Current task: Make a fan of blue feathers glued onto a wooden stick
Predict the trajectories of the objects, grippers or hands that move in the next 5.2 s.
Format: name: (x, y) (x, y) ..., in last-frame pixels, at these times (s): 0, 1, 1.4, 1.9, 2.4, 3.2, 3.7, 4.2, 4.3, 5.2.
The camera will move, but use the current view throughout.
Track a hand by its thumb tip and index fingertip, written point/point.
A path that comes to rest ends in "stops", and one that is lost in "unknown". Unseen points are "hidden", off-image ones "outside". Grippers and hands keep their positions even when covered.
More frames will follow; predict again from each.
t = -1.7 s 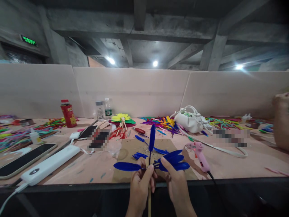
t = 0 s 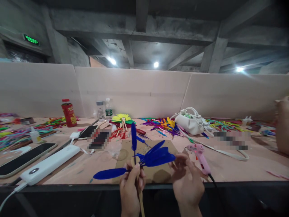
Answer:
wooden stick with blue feather fan: (136, 165) (108, 160) (123, 157) (139, 154) (141, 155) (137, 157) (133, 157) (143, 155) (143, 155) (139, 156)
blue feather: hidden (143, 158) (149, 149) (153, 159) (152, 158) (164, 152) (170, 146) (176, 149) (177, 152) (171, 164)
left hand: (143, 163)/(140, 175) (116, 157)/(110, 163) (138, 154)/(132, 158) (156, 153)/(147, 156) (154, 152)/(147, 159) (151, 152)/(145, 156) (146, 152)/(140, 158) (154, 154)/(153, 153) (158, 157)/(153, 153) (154, 155)/(149, 152)
right hand: (189, 158)/(180, 157) (155, 163)/(151, 163) (153, 158)/(152, 156) (153, 160)/(153, 162) (154, 157)/(156, 159) (158, 158)/(157, 157) (166, 149)/(165, 153) (170, 153)/(169, 154) (169, 155)/(168, 155) (161, 161)/(159, 159)

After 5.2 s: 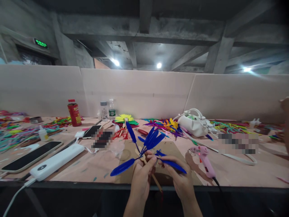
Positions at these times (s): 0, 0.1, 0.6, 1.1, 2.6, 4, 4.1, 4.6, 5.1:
wooden stick with blue feather fan: (142, 156) (141, 157) (141, 156) (139, 155) (159, 163) (159, 160) (159, 160) (158, 159) (160, 161)
blue feather: (174, 165) (174, 164) (174, 162) (176, 158) (181, 163) (179, 159) (179, 159) (178, 157) (183, 160)
left hand: (157, 155)/(152, 153) (157, 156)/(151, 153) (157, 155)/(150, 153) (152, 152)/(148, 153) (164, 160)/(165, 169) (164, 159)/(161, 172) (164, 158)/(161, 173) (163, 158)/(162, 173) (166, 160)/(163, 174)
right hand: (164, 162)/(162, 159) (163, 161)/(162, 158) (163, 158)/(160, 164) (167, 157)/(164, 159) (194, 167)/(194, 166) (195, 161)/(194, 156) (196, 160)/(192, 157) (188, 161)/(186, 158) (181, 160)/(181, 158)

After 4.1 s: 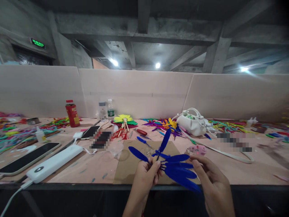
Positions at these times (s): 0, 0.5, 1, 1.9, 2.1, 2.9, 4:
wooden stick with blue feather fan: (158, 160) (157, 159) (158, 161) (156, 160) (158, 161) (165, 171) (164, 171)
blue feather: (177, 159) (176, 157) (182, 160) (175, 153) (180, 158) (186, 160) (186, 161)
left hand: (163, 158)/(160, 173) (162, 158)/(160, 173) (165, 160)/(162, 174) (160, 156)/(159, 169) (164, 159)/(162, 173) (172, 169)/(166, 178) (170, 169)/(166, 181)
right hand: (194, 160)/(190, 156) (186, 160)/(184, 157) (179, 160)/(179, 157) (182, 159)/(183, 151) (181, 159)/(181, 155) (185, 161)/(185, 163) (180, 162)/(179, 160)

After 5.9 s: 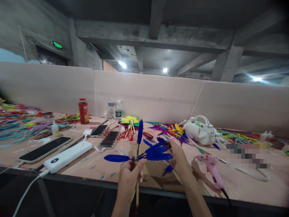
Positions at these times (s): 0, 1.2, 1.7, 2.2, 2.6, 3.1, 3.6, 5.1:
wooden stick with blue feather fan: (138, 159) (151, 158) (151, 157) (150, 156) (146, 155) (146, 153) (149, 157) (137, 155)
blue feather: (163, 142) (166, 157) (171, 159) (174, 155) (180, 154) (186, 164) (180, 166) (164, 157)
left hand: (145, 158)/(142, 165) (166, 160)/(157, 157) (164, 156)/(158, 161) (163, 156)/(155, 162) (157, 154)/(151, 158) (161, 152)/(154, 154) (164, 155)/(158, 158) (154, 156)/(145, 155)
right hand: (167, 144)/(166, 143) (166, 162)/(167, 157) (169, 161)/(168, 163) (169, 159)/(167, 159) (175, 157)/(174, 158) (178, 163)/(180, 161) (174, 162)/(175, 163) (167, 164)/(165, 160)

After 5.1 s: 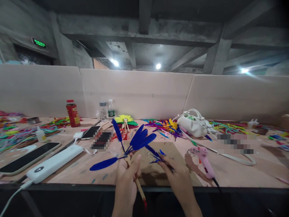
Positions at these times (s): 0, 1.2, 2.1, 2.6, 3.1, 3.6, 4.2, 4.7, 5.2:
wooden stick with blue feather fan: (127, 156) (139, 157) (141, 153) (149, 156) (156, 161) (158, 163) (158, 165) (157, 164) (152, 160)
blue feather: (156, 154) (149, 156) (154, 159) (201, 165) (216, 180) (198, 173) (191, 169) (187, 165) (177, 156)
left hand: (144, 155)/(135, 155) (154, 156)/(146, 161) (146, 151)/(148, 158) (153, 153)/(153, 161) (160, 157)/(160, 167) (160, 161)/(160, 167) (160, 161)/(160, 176) (162, 163)/(158, 173) (157, 157)/(154, 167)
right hand: (159, 161)/(158, 157) (163, 164)/(160, 166) (166, 169)/(159, 165) (182, 169)/(179, 166) (195, 163)/(189, 169) (184, 167)/(183, 166) (180, 163)/(179, 161) (178, 160)/(178, 158) (191, 158)/(185, 156)

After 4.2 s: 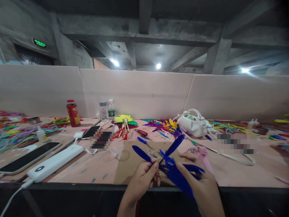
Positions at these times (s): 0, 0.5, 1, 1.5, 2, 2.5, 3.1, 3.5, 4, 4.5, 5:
wooden stick with blue feather fan: (158, 165) (157, 164) (152, 160) (155, 163) (156, 164) (156, 164) (155, 165) (152, 162) (153, 162) (154, 162) (155, 159)
blue feather: (191, 169) (186, 165) (176, 155) (183, 162) (184, 162) (183, 163) (183, 163) (176, 159) (177, 158) (185, 160) (184, 158)
left hand: (160, 161)/(160, 176) (162, 162)/(158, 173) (157, 157)/(154, 167) (162, 161)/(156, 171) (161, 164)/(156, 169) (162, 162)/(156, 169) (161, 164)/(157, 168) (157, 161)/(152, 168) (159, 161)/(154, 167) (161, 162)/(156, 167) (151, 152)/(140, 140)
right hand: (179, 162)/(179, 160) (178, 160)/(178, 158) (190, 157)/(185, 156) (174, 158)/(174, 160) (176, 158)/(175, 161) (174, 159)/(173, 162) (174, 159)/(174, 160) (184, 156)/(179, 157) (179, 157)/(176, 157) (180, 156)/(179, 155) (184, 160)/(182, 155)

